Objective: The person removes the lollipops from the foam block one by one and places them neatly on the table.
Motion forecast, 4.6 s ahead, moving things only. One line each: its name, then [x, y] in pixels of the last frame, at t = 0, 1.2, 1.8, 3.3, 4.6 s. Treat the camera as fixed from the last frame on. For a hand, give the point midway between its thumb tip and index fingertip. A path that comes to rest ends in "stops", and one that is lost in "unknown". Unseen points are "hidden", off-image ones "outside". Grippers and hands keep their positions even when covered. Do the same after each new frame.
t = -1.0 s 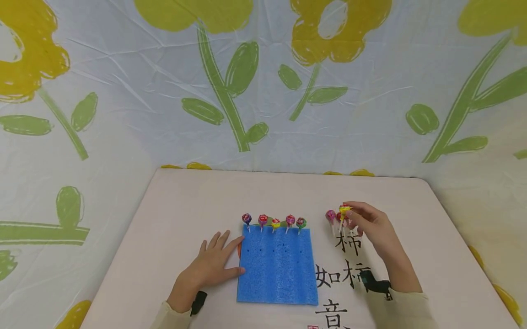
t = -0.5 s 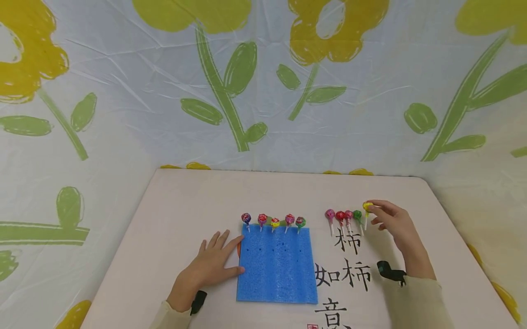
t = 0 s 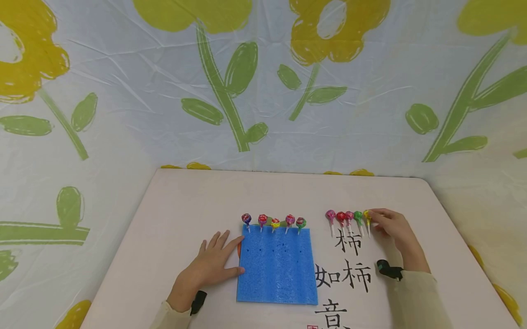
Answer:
right hand: [378, 212] [378, 212] [377, 212] [326, 203] [311, 222]

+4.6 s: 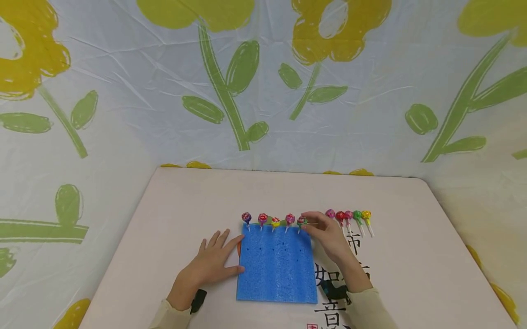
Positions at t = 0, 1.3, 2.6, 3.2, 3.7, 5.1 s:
green lollipop: [301, 222] [341, 229] [339, 240] stops
right hand: [311, 221] [352, 225] [347, 235] [350, 229] [319, 216] [299, 219]

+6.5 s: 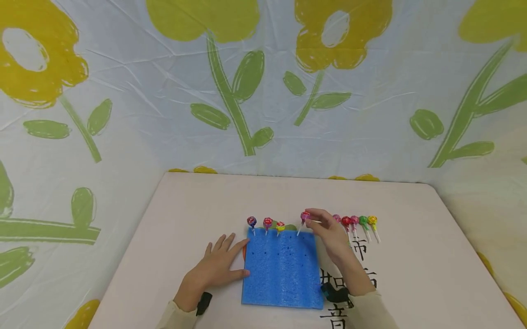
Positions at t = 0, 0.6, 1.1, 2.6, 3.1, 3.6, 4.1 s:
pink lollipop: [305, 218] [337, 219] [364, 230] [355, 244] stops
right hand: [316, 216] [348, 217] [374, 227] [365, 240] [361, 231] [328, 221] [305, 218]

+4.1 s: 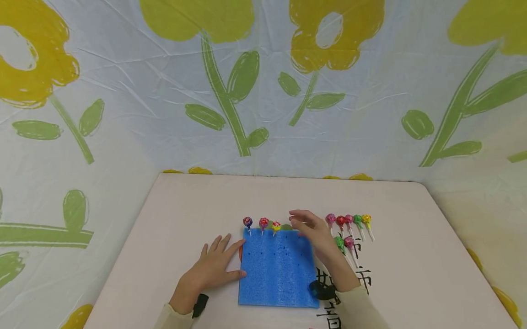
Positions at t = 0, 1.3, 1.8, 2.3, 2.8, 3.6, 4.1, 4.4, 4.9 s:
yellow lollipop: [276, 228] [277, 227] [285, 223] [320, 221] [358, 227] [361, 242] stops
right hand: [301, 217] [286, 226] [296, 221] [331, 219] [369, 223] [371, 238] [368, 237] [369, 237] [369, 230]

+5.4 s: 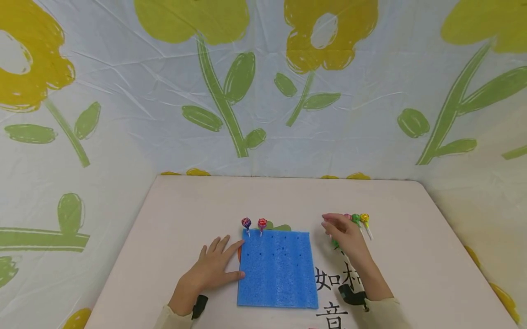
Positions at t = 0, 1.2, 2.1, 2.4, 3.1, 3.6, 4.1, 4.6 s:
red-pink lollipop: [262, 225] [262, 225] [262, 224] [263, 222] [280, 216] [316, 216] [350, 222] [372, 233]
right hand: [332, 220] [273, 219] [271, 222] [273, 220] [291, 215] [326, 214] [364, 219] [381, 228]

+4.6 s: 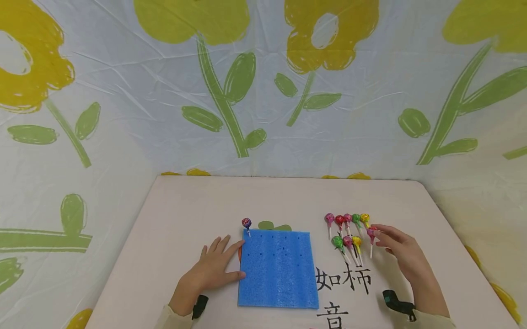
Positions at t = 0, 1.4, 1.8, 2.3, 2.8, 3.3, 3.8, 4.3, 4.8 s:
red-pink lollipop: [372, 233] [366, 242] stops
purple lollipop: [246, 224] [246, 224] [246, 224] [246, 224] [246, 224] [246, 224] [246, 223] [247, 222] [262, 215]
right hand: [382, 228] [377, 236] [357, 221] [314, 214] [283, 211] [261, 215] [255, 222] [255, 219] [271, 213]

